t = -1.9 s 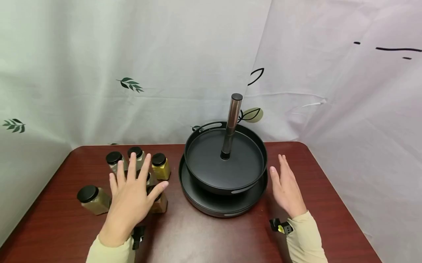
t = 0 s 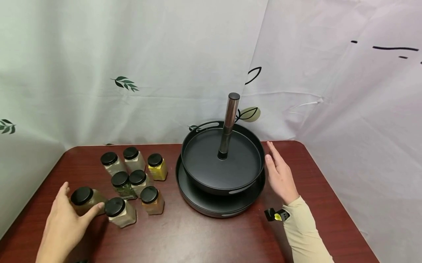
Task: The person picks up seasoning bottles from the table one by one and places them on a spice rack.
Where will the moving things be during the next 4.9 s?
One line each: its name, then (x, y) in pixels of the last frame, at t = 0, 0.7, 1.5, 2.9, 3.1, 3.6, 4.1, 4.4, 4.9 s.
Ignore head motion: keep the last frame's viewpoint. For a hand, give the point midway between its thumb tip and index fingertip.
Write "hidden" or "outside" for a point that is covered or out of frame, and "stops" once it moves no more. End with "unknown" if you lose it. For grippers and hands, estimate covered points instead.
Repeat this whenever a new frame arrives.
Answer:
glass spice jar with tan powder and black lid: (89, 200) (89, 200) (89, 200) (83, 174) (87, 167) (111, 152) (128, 143) (142, 136) (161, 128)
left hand: (74, 194) (83, 199) (79, 199) (74, 175) (79, 168) (105, 153) (125, 142) (138, 136) (158, 126)

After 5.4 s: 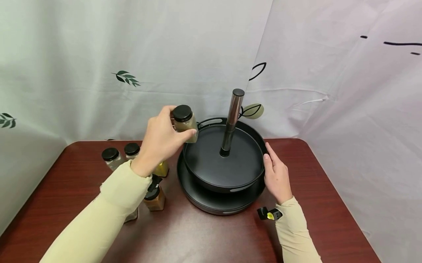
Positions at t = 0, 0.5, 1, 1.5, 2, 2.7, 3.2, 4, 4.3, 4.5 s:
glass spice jar with tan powder and black lid: (186, 123) (190, 124) (195, 129) (194, 131) (196, 130) stops
left hand: (182, 120) (188, 122) (193, 126) (193, 129) (193, 127) (184, 126) (150, 136) (110, 166) (106, 176) (104, 180)

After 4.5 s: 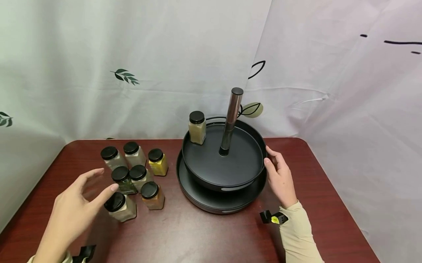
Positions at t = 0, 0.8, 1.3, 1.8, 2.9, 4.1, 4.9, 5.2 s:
glass spice jar with white powder and black lid: (121, 207) (120, 206) (120, 206) (120, 205) (113, 200) (127, 166) (151, 145) (160, 140)
left hand: (103, 179) (114, 203) (114, 206) (113, 205) (104, 201) (117, 169) (145, 143) (154, 138)

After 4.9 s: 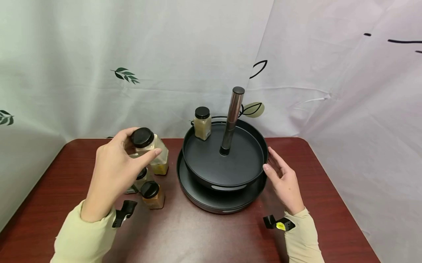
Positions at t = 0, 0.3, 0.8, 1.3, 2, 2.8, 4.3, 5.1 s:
glass spice jar with white powder and black lid: (150, 146) (159, 140) (175, 133) (188, 131) (193, 132) (192, 136) (194, 130) (194, 130)
left hand: (145, 142) (155, 137) (172, 128) (186, 127) (192, 127) (192, 132) (159, 130) (129, 152)

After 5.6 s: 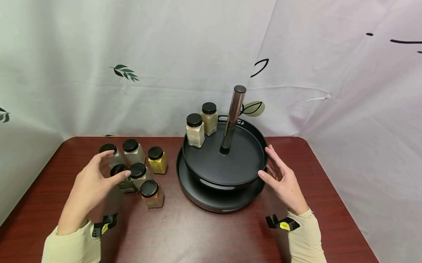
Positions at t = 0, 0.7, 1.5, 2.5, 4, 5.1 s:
glass spice jar with green herbs and black lid: (124, 180) (124, 180) (122, 177) (118, 176) (112, 152) (146, 137)
left hand: (115, 161) (116, 172) (118, 179) (112, 176) (105, 152) (141, 135)

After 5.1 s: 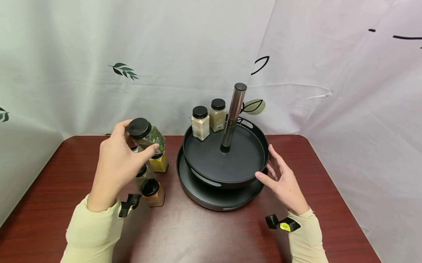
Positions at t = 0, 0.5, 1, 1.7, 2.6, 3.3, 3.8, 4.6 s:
glass spice jar with green herbs and black lid: (146, 136) (167, 132) (180, 131) (190, 136) stops
left hand: (141, 134) (162, 131) (176, 130) (186, 133) (188, 137) (181, 135) (153, 136) (128, 149)

